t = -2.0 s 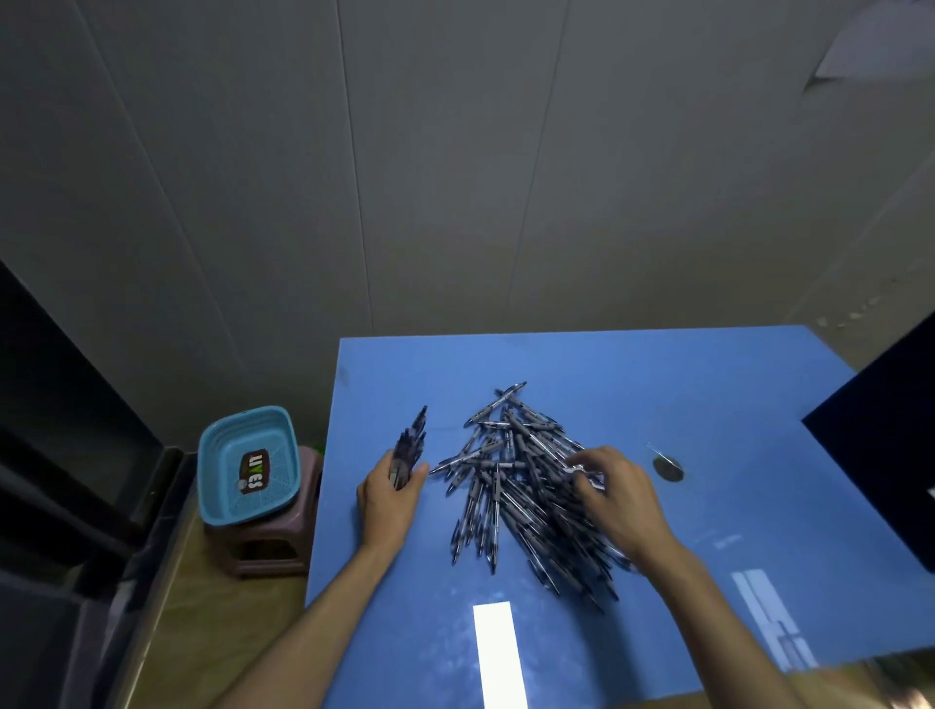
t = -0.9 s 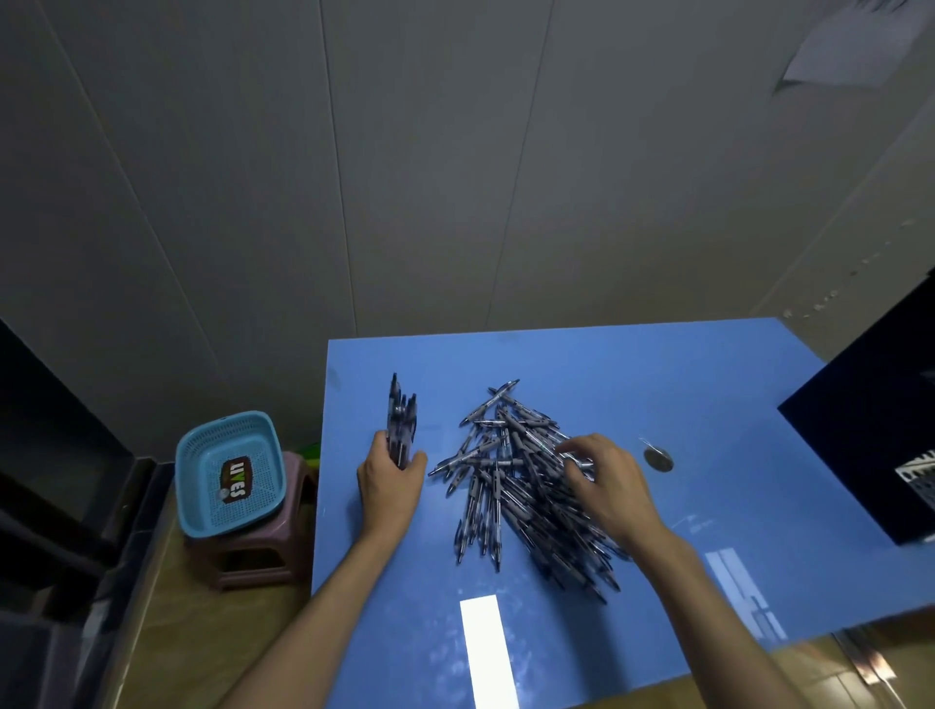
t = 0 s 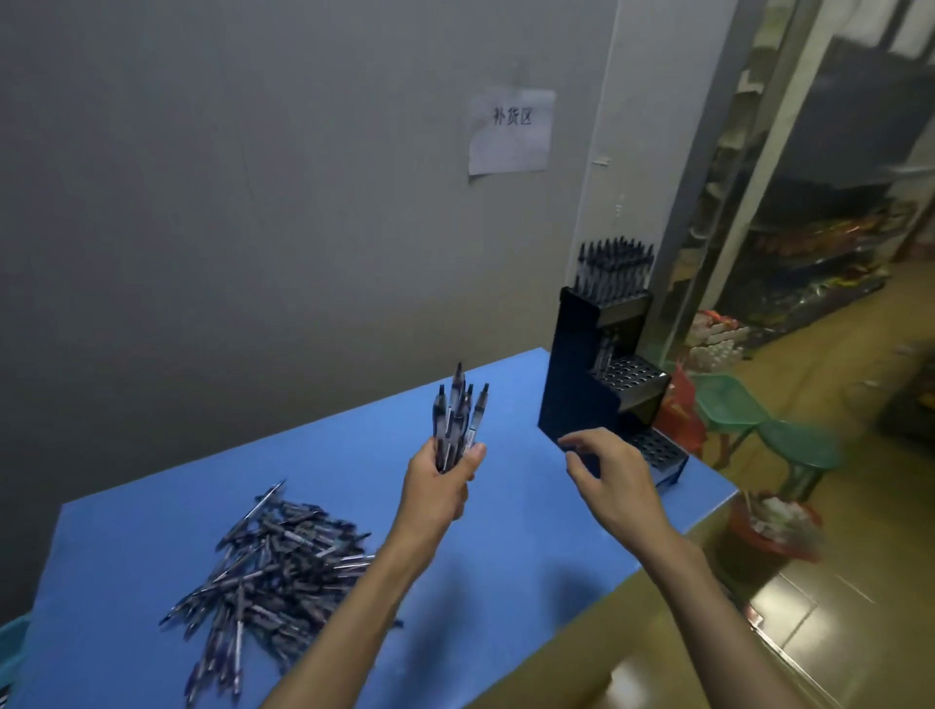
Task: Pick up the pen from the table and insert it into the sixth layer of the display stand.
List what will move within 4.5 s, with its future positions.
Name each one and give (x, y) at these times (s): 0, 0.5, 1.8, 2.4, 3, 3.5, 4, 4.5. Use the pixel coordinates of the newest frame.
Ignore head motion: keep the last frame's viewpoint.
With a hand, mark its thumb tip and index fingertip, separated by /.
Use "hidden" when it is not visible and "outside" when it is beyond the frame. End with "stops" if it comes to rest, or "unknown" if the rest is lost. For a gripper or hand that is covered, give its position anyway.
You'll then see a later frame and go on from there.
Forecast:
bunch of black pens: (456, 421) (620, 381) (619, 329) (589, 339) (599, 334) (607, 334) (626, 329) (596, 342)
black gel pen: hidden hidden (637, 330) (638, 329) (626, 344) (625, 353) (641, 347) (660, 341)
left hand: (480, 449)/(465, 462) (636, 397)/(631, 418) (632, 329)/(635, 342) (600, 347)/(601, 348) (608, 341)/(610, 341) (620, 338)/(618, 345) (644, 331)/(640, 337) (606, 344)/(611, 354)
right hand: (570, 457)/(559, 445) (717, 406)/(705, 400) (649, 312)/(643, 309) (640, 306)/(633, 299) (626, 323)/(621, 319) (628, 335)/(621, 330) (650, 312)/(647, 320) (652, 297)/(645, 298)

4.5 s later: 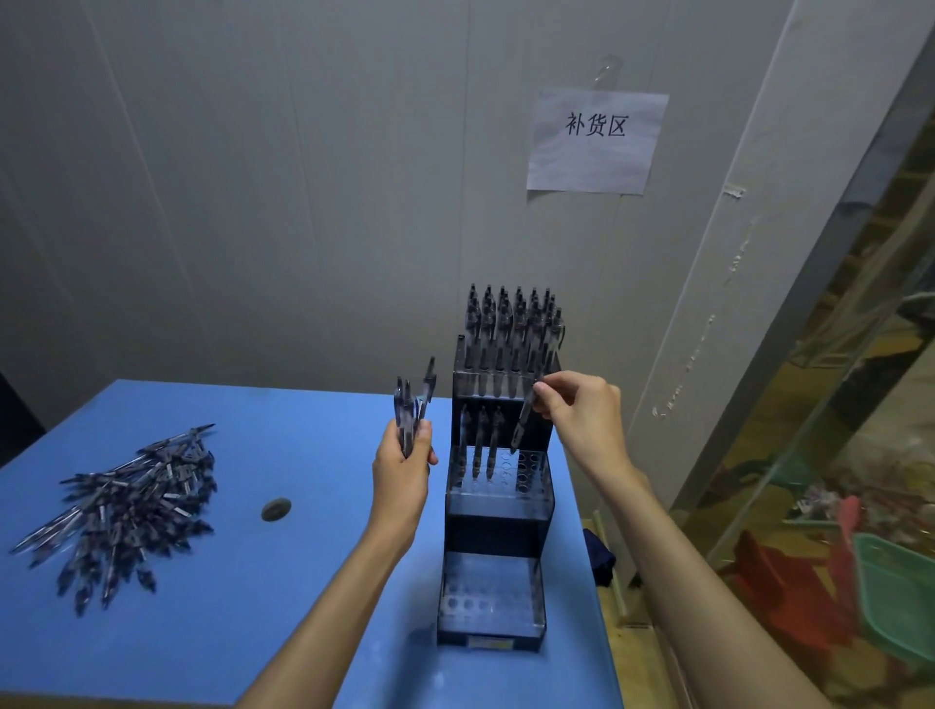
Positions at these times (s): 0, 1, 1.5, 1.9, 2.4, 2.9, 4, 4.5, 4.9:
bunch of black pens: (411, 412) (432, 414) (451, 425) (428, 420) (430, 417) (444, 415) hidden hidden hidden
black gel pen: (523, 418) (509, 443) stops
black gel pen: hidden hidden (501, 414) (531, 426) (523, 433) (523, 448) hidden (524, 445) (524, 445)
black gel pen: hidden hidden hidden hidden hidden hidden (530, 412) (540, 437) (538, 448)
left hand: (424, 420)/(431, 435) (449, 420)/(462, 420) (473, 424)/(478, 435) (440, 435)/(440, 453) (440, 431)/(445, 447) (447, 427)/(464, 439) (447, 431)/(460, 444) (430, 426)/(444, 437) (431, 425)/(447, 436)
right hand: (540, 384)/(535, 383) (516, 407)/(516, 407) (531, 386)/(527, 383) (541, 400)/(540, 391) (532, 413)/(530, 406) (529, 428)/(530, 422) (556, 386)/(557, 378) (550, 418)/(549, 410) (541, 422)/(547, 436)

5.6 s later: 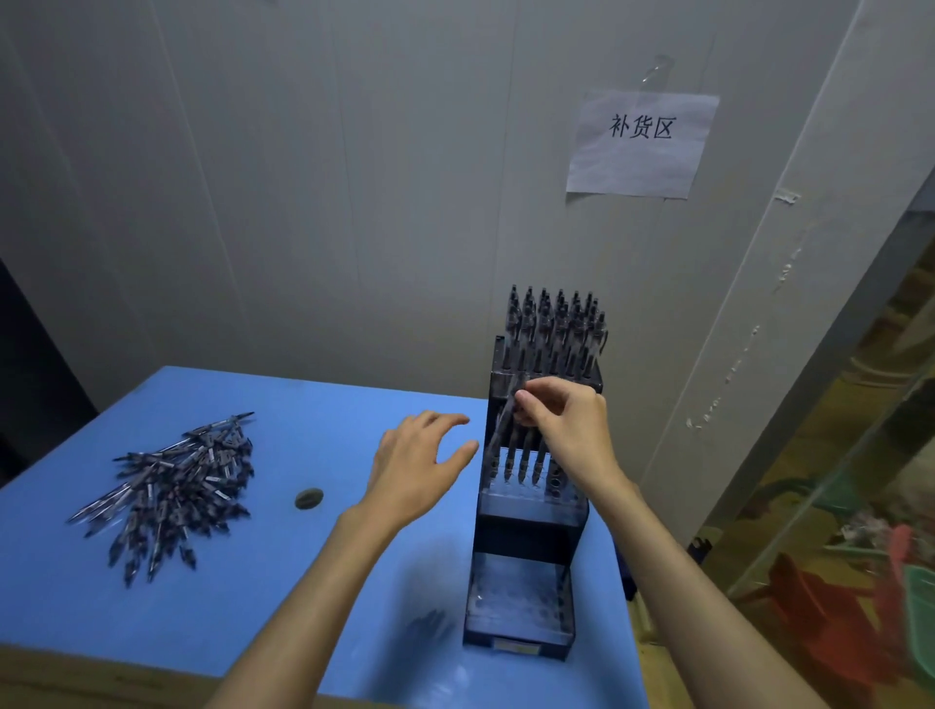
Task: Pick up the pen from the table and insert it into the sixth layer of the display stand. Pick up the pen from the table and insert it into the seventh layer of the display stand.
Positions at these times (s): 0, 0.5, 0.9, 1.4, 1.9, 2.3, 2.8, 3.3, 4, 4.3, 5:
black gel pen: (501, 425) (502, 427) (501, 443) (506, 454) hidden hidden hidden hidden hidden hidden hidden
left hand: (472, 436)/(465, 417) (461, 433)/(454, 406) (469, 442)/(462, 416) (446, 468)/(434, 441) (315, 507)/(308, 470) (97, 564)/(102, 520) outside/(9, 531) (46, 510)/(64, 492) (116, 505)/(110, 491) (86, 506)/(89, 498) (97, 511)/(102, 494)
right hand: (522, 394)/(520, 389) (513, 398)/(513, 391) (510, 412)/(506, 404) (506, 432)/(511, 443) (365, 478)/(372, 468) (192, 526)/(207, 509) (129, 527)/(149, 511) (157, 487)/(169, 477) (177, 496)/(185, 493) (168, 502)/(177, 497) (160, 507)/(169, 502)

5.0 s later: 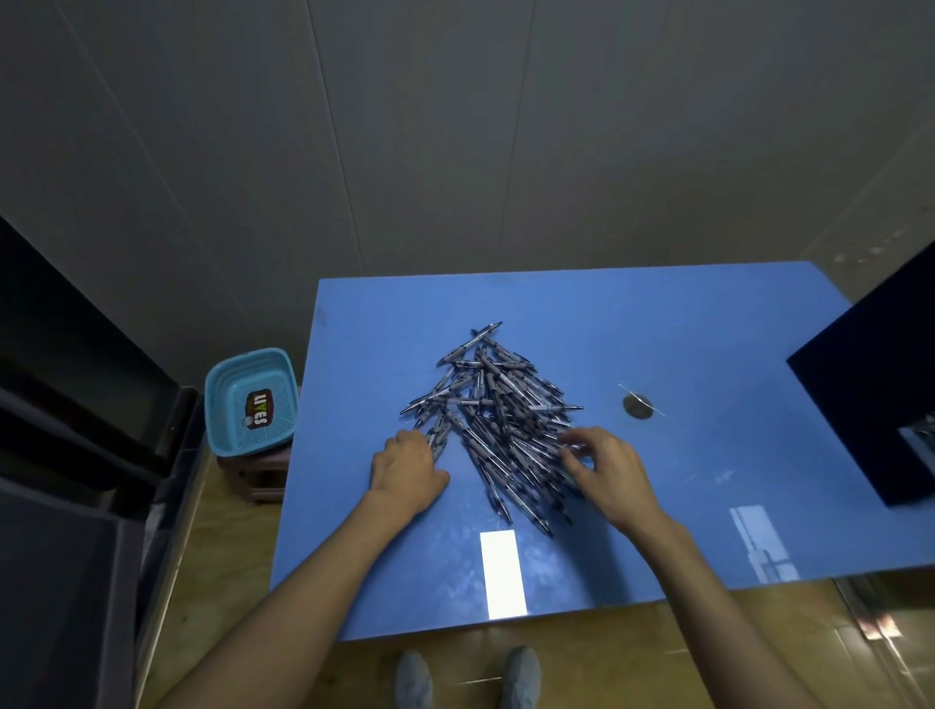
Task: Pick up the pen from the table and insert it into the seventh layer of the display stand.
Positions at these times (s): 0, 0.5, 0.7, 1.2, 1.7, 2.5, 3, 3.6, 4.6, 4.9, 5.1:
bunch of black pens: (435, 441) (412, 433) (385, 402) (387, 411) (479, 459) (462, 444) (374, 410) (376, 403) (810, 395) outside outside
black gel pen: hidden hidden hidden hidden hidden hidden hidden hidden (865, 386) outside outside
left hand: (435, 469)/(414, 449) (401, 451)/(395, 444) (403, 420)/(392, 432) (413, 409)/(395, 432) (476, 466)/(491, 452) (466, 456)/(459, 447) (395, 411)/(393, 416) (397, 412)/(393, 416) (833, 425)/(825, 425) outside outside
right hand: (565, 455)/(560, 445) (543, 452)/(538, 445) (541, 438)/(532, 431) (547, 435)/(537, 428) (562, 437)/(553, 431) (567, 442)/(557, 436) (532, 440)/(522, 434) (568, 431)/(554, 424) outside outside outside

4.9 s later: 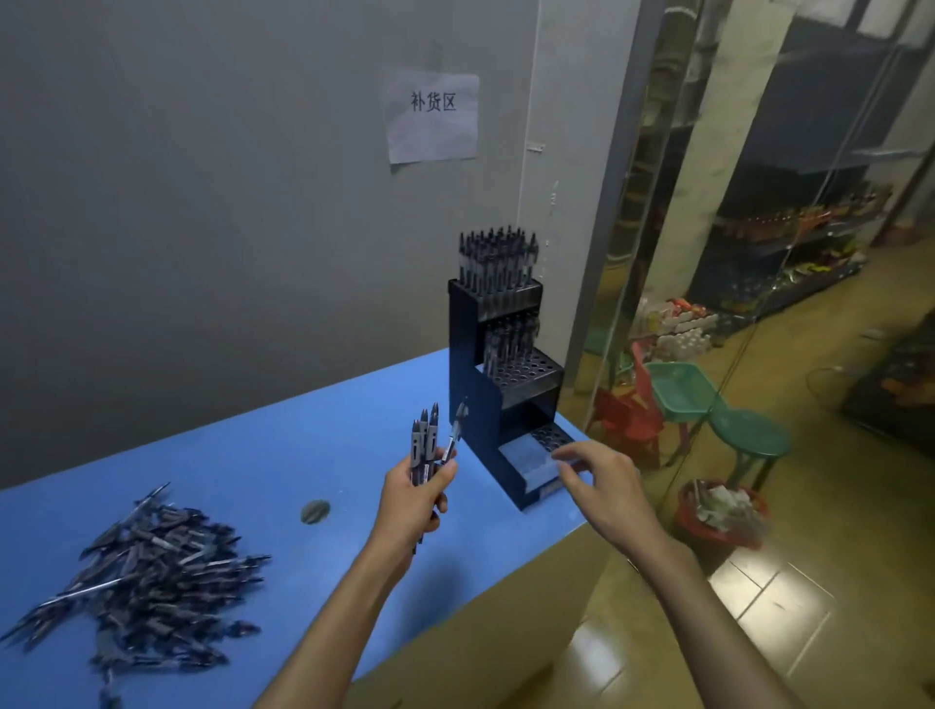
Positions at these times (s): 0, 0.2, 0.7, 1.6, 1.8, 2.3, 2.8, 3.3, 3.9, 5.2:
bunch of black pens: (427, 450) (465, 433) (499, 369) (470, 364) (465, 364) (465, 351) (467, 335) (479, 331) (462, 333) (471, 338)
black gel pen: (454, 431) (492, 412) (529, 353) (533, 324) (528, 327) (513, 345) (518, 349) hidden hidden hidden
black gel pen: hidden hidden hidden hidden hidden (468, 337) (490, 316) (515, 335) (529, 318) hidden
left hand: (453, 465)/(451, 458) (487, 443)/(487, 438) (520, 379)/(515, 378) (489, 357)/(486, 366) (480, 364)/(481, 373) (482, 353)/(480, 352) (492, 333)/(488, 342) (510, 342)/(497, 339) (482, 335)/(483, 348) (499, 344)/(494, 341)
right hand: (562, 465)/(553, 456) (585, 438)/(575, 433) (579, 373)/(573, 372) (536, 300)/(530, 300) (525, 304)/(518, 301) (509, 332)/(502, 330) (518, 319)/(515, 318) (520, 334)/(513, 325) (532, 321)/(526, 313) (528, 314)/(525, 308)

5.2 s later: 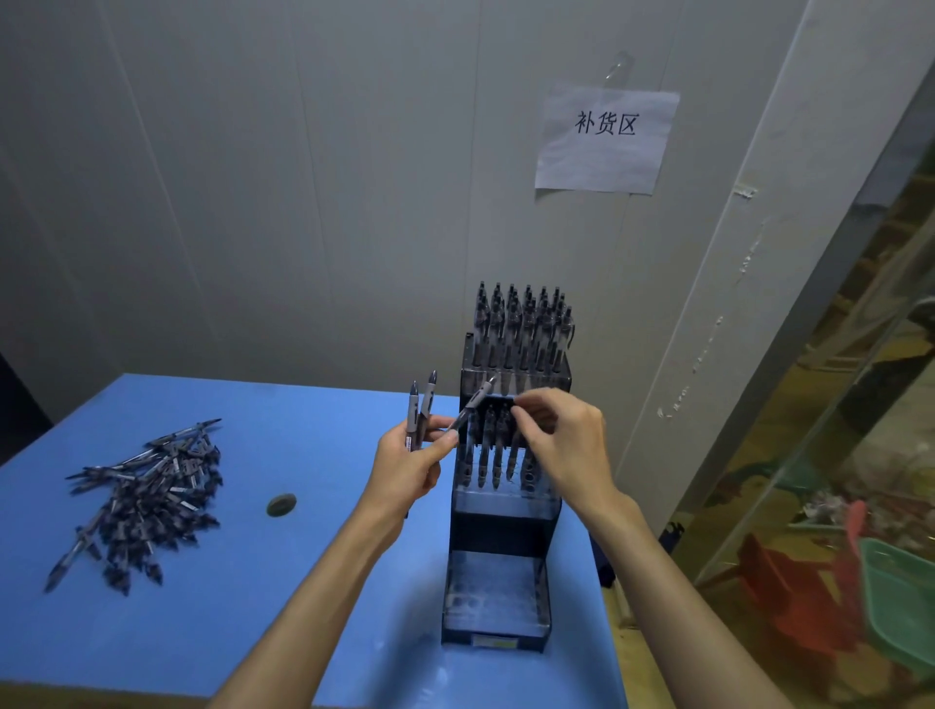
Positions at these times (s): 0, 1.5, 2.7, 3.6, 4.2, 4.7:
black gel pen: (472, 405) (519, 433) hidden hidden hidden hidden
black gel pen: hidden (415, 390) (493, 423) (538, 437) (539, 448) (540, 448)
black gel pen: hidden hidden (451, 406) (418, 393) (458, 406) (486, 397)
left hand: (453, 434)/(452, 428) (408, 411)/(424, 415) (492, 428)/(490, 422) (429, 413)/(427, 427) (458, 413)/(467, 416) (476, 411)/(477, 410)
right hand: (515, 412)/(515, 402) (520, 436)/(524, 430) (497, 431)/(494, 416) (537, 434)/(539, 431) (541, 441)/(544, 430) (538, 429)/(545, 428)

